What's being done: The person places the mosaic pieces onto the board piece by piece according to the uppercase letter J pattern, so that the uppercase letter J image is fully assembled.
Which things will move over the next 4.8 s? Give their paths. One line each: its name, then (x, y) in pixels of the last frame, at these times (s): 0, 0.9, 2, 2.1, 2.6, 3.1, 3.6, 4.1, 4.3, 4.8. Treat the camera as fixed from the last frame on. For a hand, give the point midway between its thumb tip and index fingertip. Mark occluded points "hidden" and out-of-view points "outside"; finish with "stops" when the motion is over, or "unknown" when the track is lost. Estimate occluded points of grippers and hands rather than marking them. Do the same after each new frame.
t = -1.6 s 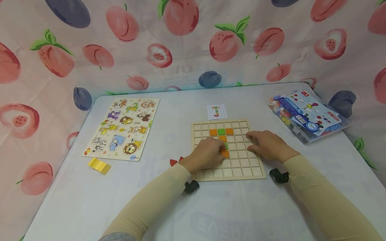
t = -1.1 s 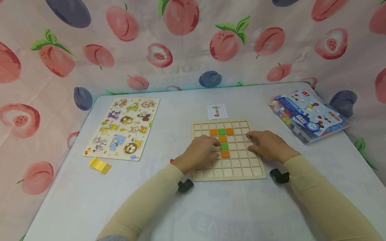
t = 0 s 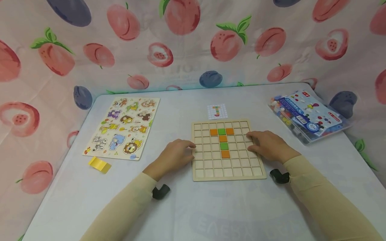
red quarter-circle mosaic piece: (182, 160) (182, 160) (184, 158) (184, 158) (185, 157) (189, 154) (198, 155) (205, 157) (208, 157) (215, 159)
left hand: (195, 152) (184, 157) (187, 160) (186, 159) (185, 157) (189, 155) (198, 156) (206, 158) (209, 158) (215, 159)

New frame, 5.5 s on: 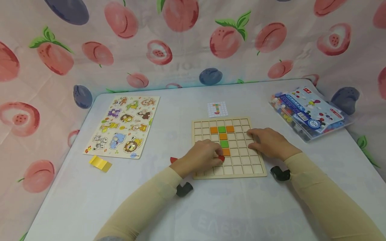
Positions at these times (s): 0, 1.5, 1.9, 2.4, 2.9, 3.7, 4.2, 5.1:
left hand: (222, 158) (225, 159) (226, 159) (227, 160) (228, 160) (226, 160) (214, 156) (193, 157)

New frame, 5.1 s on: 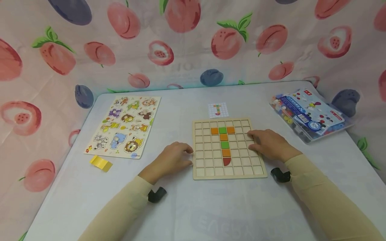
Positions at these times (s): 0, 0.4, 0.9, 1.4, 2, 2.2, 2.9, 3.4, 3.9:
red quarter-circle mosaic piece: (174, 160) (174, 160) (174, 160) (174, 161) (177, 160) (180, 159) (193, 158) (200, 160) (206, 161)
left hand: (193, 158) (185, 159) (179, 160) (178, 161) (181, 161) (183, 160) (195, 160) (204, 162) (210, 162)

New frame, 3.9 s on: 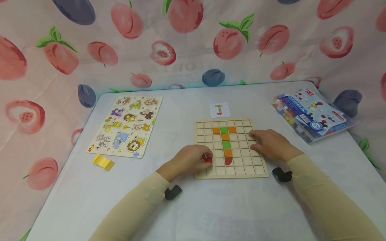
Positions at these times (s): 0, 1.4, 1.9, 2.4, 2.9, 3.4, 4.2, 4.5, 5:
left hand: (212, 162) (221, 161) (223, 160) (223, 160) (224, 160) (223, 160) (224, 160) (226, 159) (229, 158)

